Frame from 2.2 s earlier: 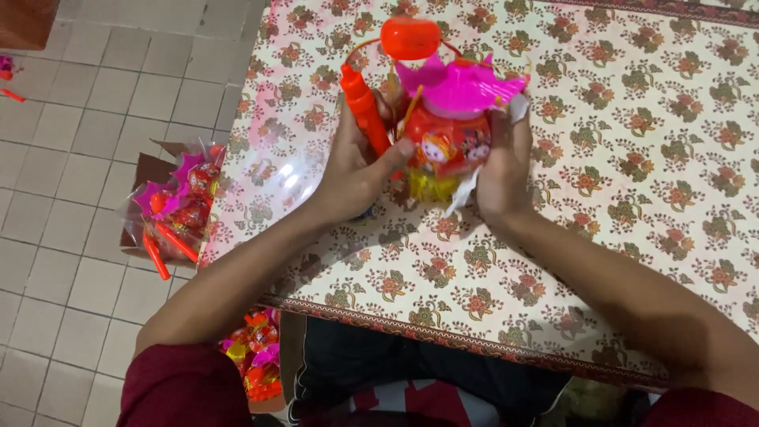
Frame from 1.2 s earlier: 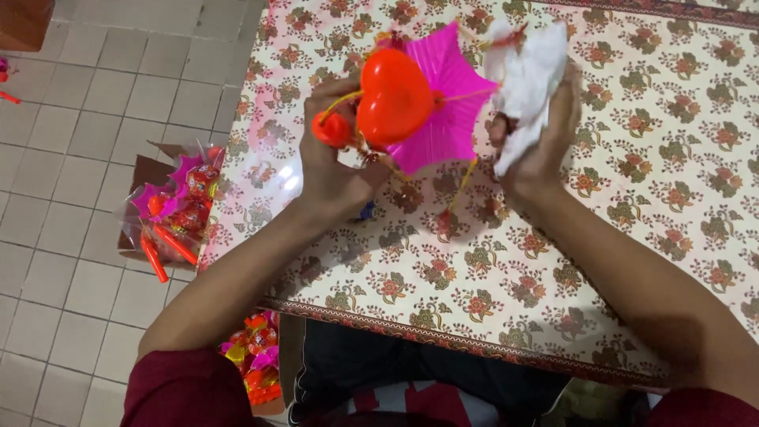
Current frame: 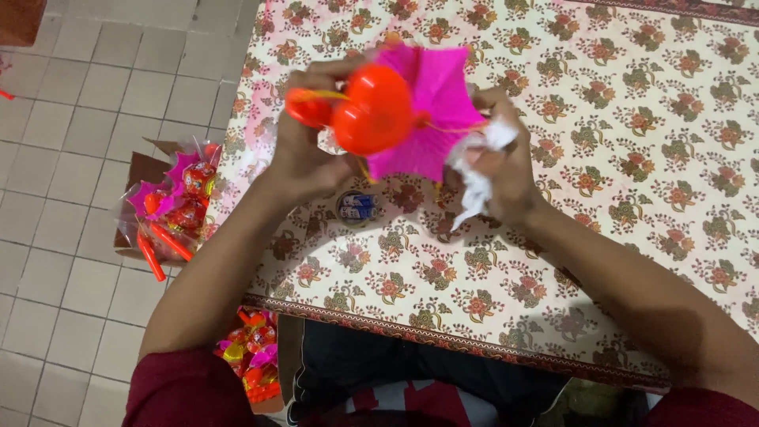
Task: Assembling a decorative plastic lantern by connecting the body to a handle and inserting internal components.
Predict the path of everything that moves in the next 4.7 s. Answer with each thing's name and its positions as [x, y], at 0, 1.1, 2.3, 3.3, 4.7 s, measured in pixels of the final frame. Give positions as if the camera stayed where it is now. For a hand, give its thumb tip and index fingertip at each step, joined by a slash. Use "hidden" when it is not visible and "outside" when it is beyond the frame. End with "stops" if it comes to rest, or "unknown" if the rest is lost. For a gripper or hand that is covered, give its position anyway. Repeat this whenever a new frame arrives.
red plastic lantern with pink roof and orange handle: [401, 116] [410, 148] [405, 145] [415, 181] [430, 216]
white tissue: [477, 164] [482, 145] [528, 99] [501, 122] [467, 172]
left hand: [374, 144]/[348, 87] [388, 167]/[386, 106] [376, 168]/[378, 107] [386, 201]/[400, 136] [401, 226]/[406, 179]
right hand: [467, 149]/[468, 116] [451, 150]/[455, 113] [497, 111]/[525, 73] [457, 164]/[467, 116] [435, 189]/[433, 160]

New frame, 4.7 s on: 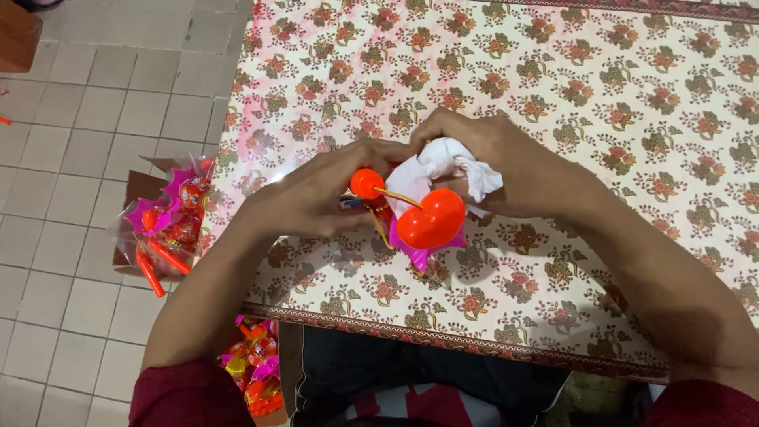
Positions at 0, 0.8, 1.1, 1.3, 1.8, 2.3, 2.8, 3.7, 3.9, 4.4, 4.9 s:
red plastic lantern with pink roof and orange handle: [417, 216] [322, 66] [363, 97] [339, 83] [360, 103] [340, 84] [404, 106] [338, 81] [349, 90] [342, 91] [398, 125]
white tissue: [445, 168] [427, 144] [459, 143] stops
left hand: [390, 227]/[392, 181] [292, 112]/[277, 68] [334, 133]/[317, 87] [306, 126]/[282, 80] [351, 166]/[299, 93] [328, 123]/[280, 100] [368, 151]/[331, 90] [335, 117]/[285, 85] [351, 134]/[289, 82] [347, 141]/[274, 91] [373, 172]/[344, 101]
right hand: [421, 189]/[417, 161] [419, 162]/[428, 105] [411, 157]/[385, 149] [416, 158]/[411, 176] [388, 196]/[387, 184] [394, 182]/[404, 196] [450, 142]/[463, 90] [403, 182]/[401, 194] [386, 193]/[390, 153] [386, 195]/[387, 209] [391, 182]/[391, 191]

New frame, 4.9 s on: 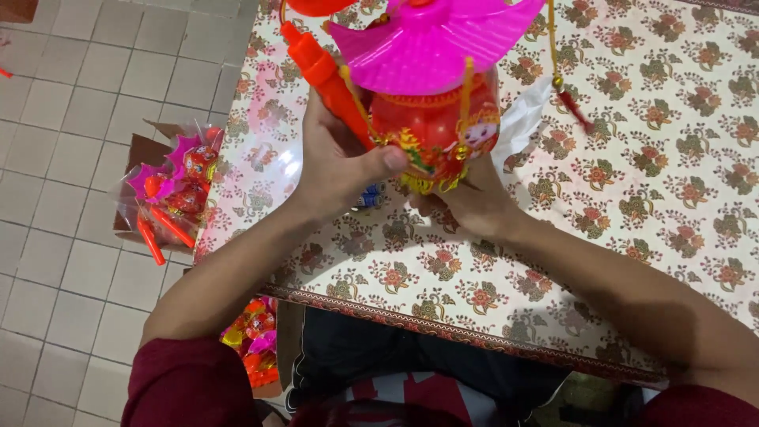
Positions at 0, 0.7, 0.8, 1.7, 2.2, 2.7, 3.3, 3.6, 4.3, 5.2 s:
red plastic lantern with pink roof and orange handle: [429, 104] [384, 64] [427, 88] [436, 87] [440, 99] [391, 50] [292, 88] [199, 179] [229, 201] [224, 201]
white tissue: [519, 123] [519, 123] [519, 123] [494, 140] [491, 131] [457, 104] [349, 167] [349, 167] hidden hidden
left hand: [402, 154]/[374, 73] [379, 102]/[334, 48] [414, 119]/[378, 68] [442, 151]/[396, 55] [447, 162]/[389, 99] [357, 95]/[324, 20] [151, 163]/[211, 131] [89, 249]/[98, 222] [190, 212]/[178, 209] [190, 209]/[156, 210]
right hand: [414, 167]/[412, 175] [459, 145]/[473, 111] [453, 142]/[485, 70] [472, 128]/[478, 127] [463, 156]/[479, 161] [434, 121]/[456, 91] [329, 172]/[319, 131] [177, 231]/[157, 199] [182, 193]/[170, 189] [176, 193]/[160, 190]

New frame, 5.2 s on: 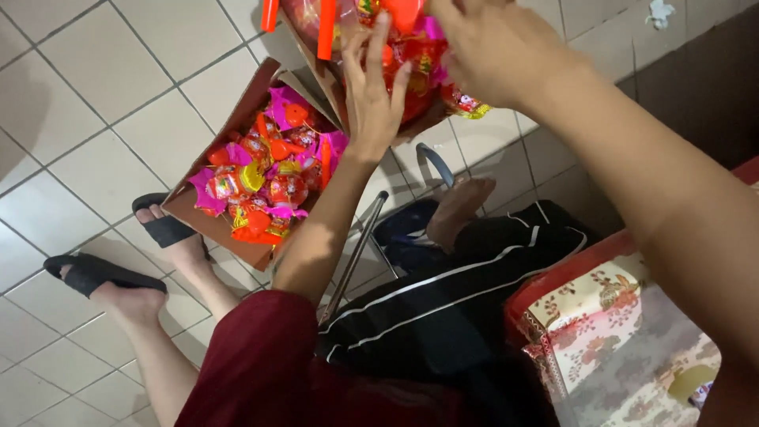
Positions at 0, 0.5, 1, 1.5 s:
red plastic lantern with pink roof and orange handle: [409, 57] [405, 87] stops
red plastic lantern with yellow base: [230, 184] [230, 184] [234, 168] [249, 184]
left hand: [406, 63]/[383, 25] [393, 79]/[374, 44] [269, 180]/[243, 144] [264, 205]/[218, 169]

